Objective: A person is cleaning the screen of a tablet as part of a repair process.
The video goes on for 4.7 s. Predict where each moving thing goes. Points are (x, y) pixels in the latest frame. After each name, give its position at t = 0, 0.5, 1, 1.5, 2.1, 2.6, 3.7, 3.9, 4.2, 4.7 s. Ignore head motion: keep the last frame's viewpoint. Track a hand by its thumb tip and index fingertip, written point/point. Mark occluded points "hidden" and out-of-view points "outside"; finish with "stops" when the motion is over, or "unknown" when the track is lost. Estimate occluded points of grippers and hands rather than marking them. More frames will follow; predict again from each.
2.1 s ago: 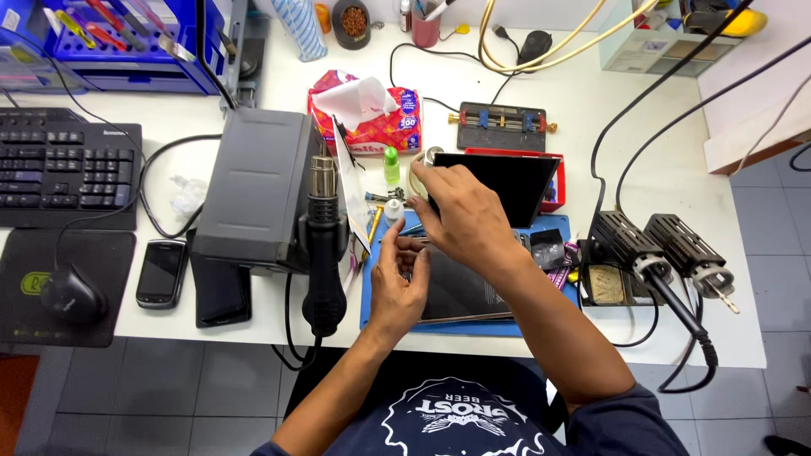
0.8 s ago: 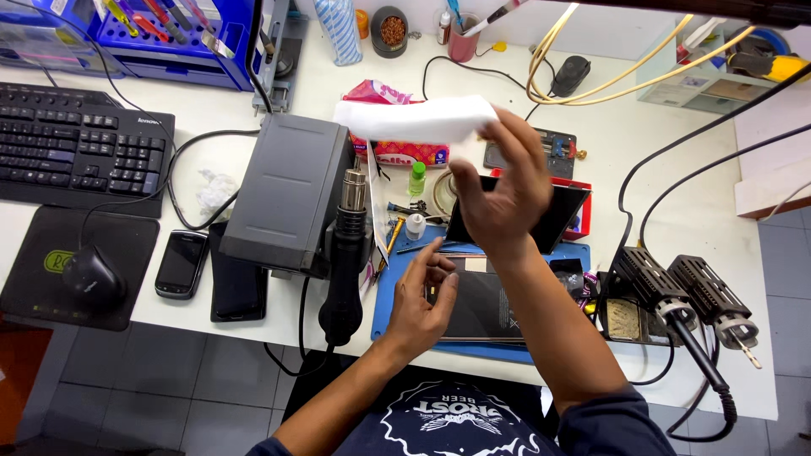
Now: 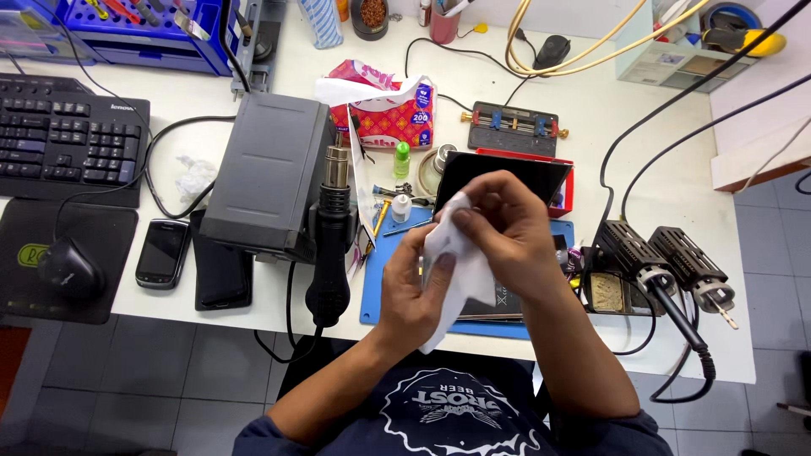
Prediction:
white tissue: (456, 263) (420, 258) (416, 260) (425, 256) (426, 254) (438, 283) (473, 291) (492, 296) (501, 300) (496, 277)
small bottle with green flip cap: (402, 161) (402, 161) (402, 161) (395, 159) (395, 152) (463, 209) (532, 288) (549, 286) (569, 280) (547, 268)
left hand: (446, 255)/(444, 227) (398, 242)/(405, 240) (393, 252)/(387, 237) (405, 247)/(415, 228) (404, 238)/(415, 219) (417, 256)/(423, 234) (455, 269)/(443, 232) (463, 267)/(474, 255) (477, 276)/(493, 262) (483, 249)/(489, 242)
right hand: (455, 211)/(460, 195) (431, 197)/(429, 190) (412, 167)/(408, 157) (407, 155)/(403, 153) (406, 152)/(402, 151) (479, 202)/(478, 173) (544, 259)/(506, 280) (567, 256)/(536, 243) (595, 260)/(562, 247) (516, 277)/(532, 238)

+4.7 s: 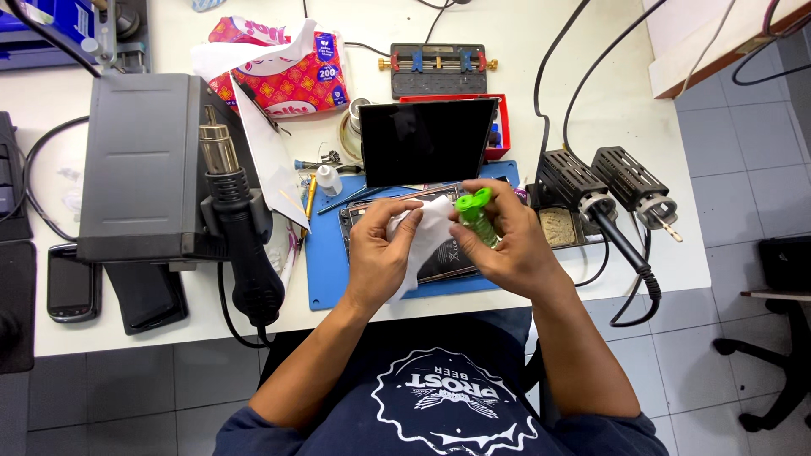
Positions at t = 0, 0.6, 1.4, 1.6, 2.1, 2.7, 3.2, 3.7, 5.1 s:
white tissue: (427, 238) (426, 254) (426, 261) (429, 257) (429, 258) (427, 252) (412, 263) (414, 270) (412, 253)
small bottle with green flip cap: (478, 218) (455, 207) (447, 207) (452, 203) (454, 205) (459, 179) (429, 183) (343, 189) (316, 217)
left hand: (417, 209)/(421, 200) (415, 205)/(422, 195) (411, 208)/(419, 193) (408, 209)/(416, 194) (406, 210)/(416, 196) (398, 215)/(407, 202) (382, 234)/(392, 221) (388, 243)/(398, 231) (379, 230)/(384, 218)
right hand: (454, 232)/(463, 188) (435, 219)/(436, 193) (434, 219)/(433, 200) (440, 214)/(438, 195) (439, 217)/(434, 198) (442, 199)/(435, 163) (421, 202)/(419, 168) (347, 210)/(333, 151) (426, 232)/(423, 195)

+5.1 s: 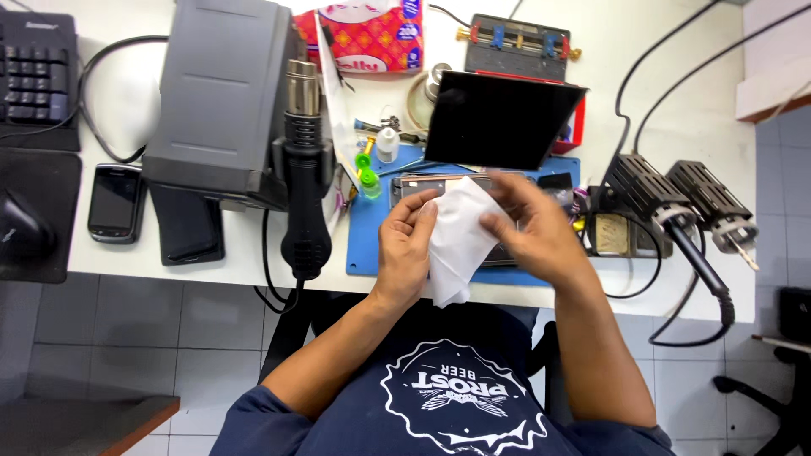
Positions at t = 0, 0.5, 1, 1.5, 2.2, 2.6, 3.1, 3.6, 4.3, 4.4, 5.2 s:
white tissue: (461, 236) (507, 258) (503, 249) (507, 255) (516, 255) (551, 232) (520, 216) (532, 202) (479, 225) (485, 212) (503, 194)
tablet front glass panel: (456, 222) (456, 222) (456, 222) (463, 222) (468, 227) (462, 217) (458, 217) (459, 228) (467, 217) (469, 226) (483, 239)
left hand: (431, 206)/(437, 194) (459, 228)/(454, 208) (439, 234)/(414, 205) (423, 223)/(384, 178) (404, 210)/(420, 194) (391, 209)/(419, 184) (393, 215)/(424, 179) (399, 221)/(429, 181) (377, 197)/(436, 169) (379, 200)/(439, 177) (385, 192)/(448, 175)
right hand: (483, 216)/(485, 178) (502, 220)/(507, 210) (504, 216)/(503, 203) (511, 222)/(512, 212) (519, 225)/(519, 215) (559, 215)/(571, 203) (461, 227)/(452, 208) (481, 202)/(470, 182) (420, 265)/(405, 237) (436, 249)/(422, 219) (438, 237)/(424, 205)

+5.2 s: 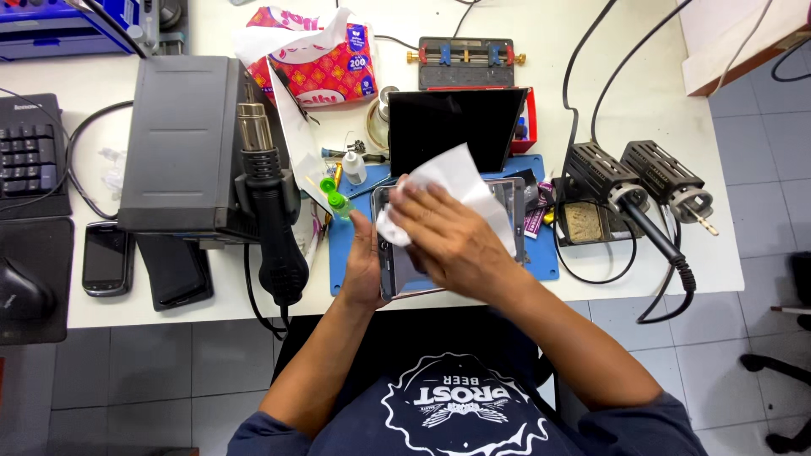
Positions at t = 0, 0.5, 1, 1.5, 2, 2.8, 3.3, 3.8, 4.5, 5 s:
white tissue: (456, 193) (440, 193) (457, 209) (437, 223) (508, 182) (464, 205) (444, 222) (461, 182) (424, 218) (440, 200)
tablet front glass panel: (447, 238) (438, 216) (410, 184) (407, 174) (399, 178) (396, 191) (398, 202) (387, 218) (393, 231) (397, 226)
left hand: (350, 208)/(409, 183) (342, 198)/(384, 160) (334, 207)/(370, 160) (348, 204)/(377, 158) (350, 216)/(378, 163) (304, 243)/(390, 165) (344, 194)/(411, 159) (345, 207)/(398, 174) (337, 206)/(407, 172) (342, 188)/(412, 162)
right hand: (403, 242)/(384, 214) (397, 244)/(380, 216) (421, 256)/(406, 228) (402, 275)/(390, 249) (461, 198)/(463, 169) (422, 238)/(414, 204) (402, 275)/(385, 244) (405, 241)/(422, 172) (366, 314)/(372, 228) (381, 282)/(397, 194)

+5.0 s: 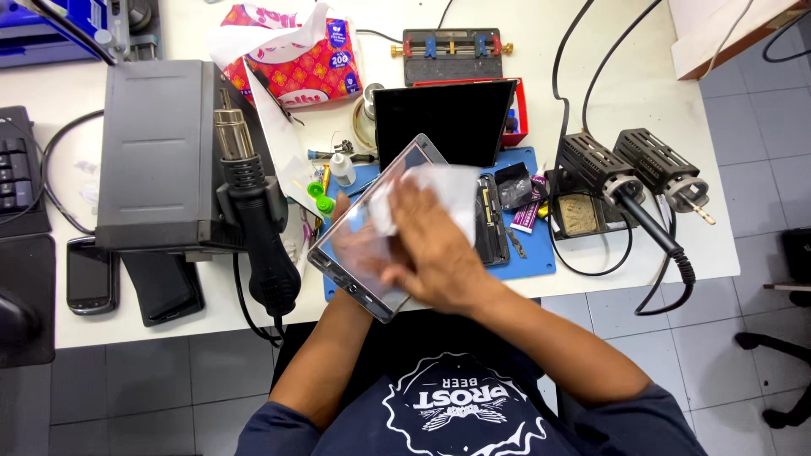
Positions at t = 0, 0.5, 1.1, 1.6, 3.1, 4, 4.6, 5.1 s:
white tissue: (433, 199) (455, 166) (422, 204) (466, 179) (435, 185) (444, 231) (442, 227) (482, 190)
tablet front glass panel: (390, 227) (403, 219) (419, 222) (405, 209) (414, 213) (423, 203) (407, 209) (391, 211)
left hand: (333, 190)/(404, 160) (337, 179)/(413, 153) (342, 167)/(424, 144) (344, 169)/(427, 141) (365, 186)/(430, 162) (362, 165)/(431, 139) (342, 186)/(413, 147) (328, 188)/(407, 150)
right hand: (376, 286)/(389, 195) (398, 247)/(406, 158) (391, 334)/(364, 230) (422, 273)/(418, 183) (380, 281)/(388, 185) (410, 355)/(392, 255) (402, 344)/(393, 248) (430, 272)/(436, 188)

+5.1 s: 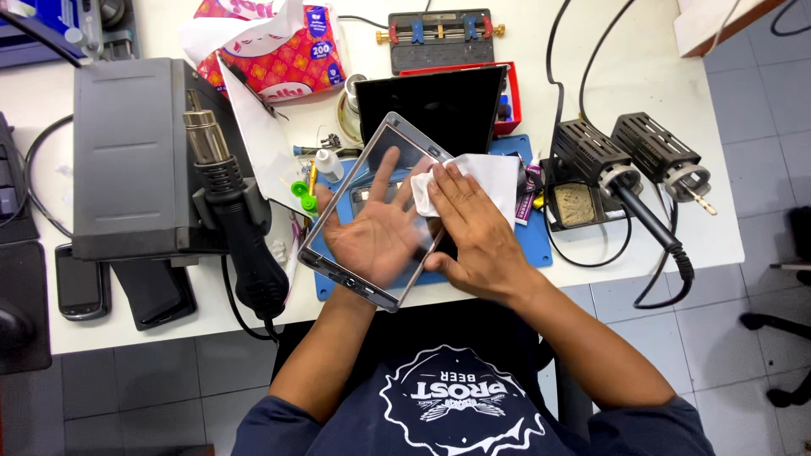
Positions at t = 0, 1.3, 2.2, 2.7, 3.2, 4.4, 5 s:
white tissue: (474, 186) (455, 172) (469, 229) (427, 207) (411, 208) (388, 211) (412, 175)
tablet front glass panel: (381, 210) (403, 222) (403, 210) (403, 209) (394, 201) (392, 200) (400, 214)
left hand: (315, 190)/(395, 146) (352, 179)/(429, 154) (345, 180)/(424, 142) (354, 174)/(426, 139) (330, 171)/(412, 132) (330, 174)/(398, 131) (344, 188)/(396, 150)
right hand: (423, 273)/(427, 185) (391, 265)/(402, 171) (474, 211)/(480, 161) (452, 188)/(454, 201) (432, 218)/(409, 203) (388, 323)/(380, 219) (396, 266)/(406, 176)

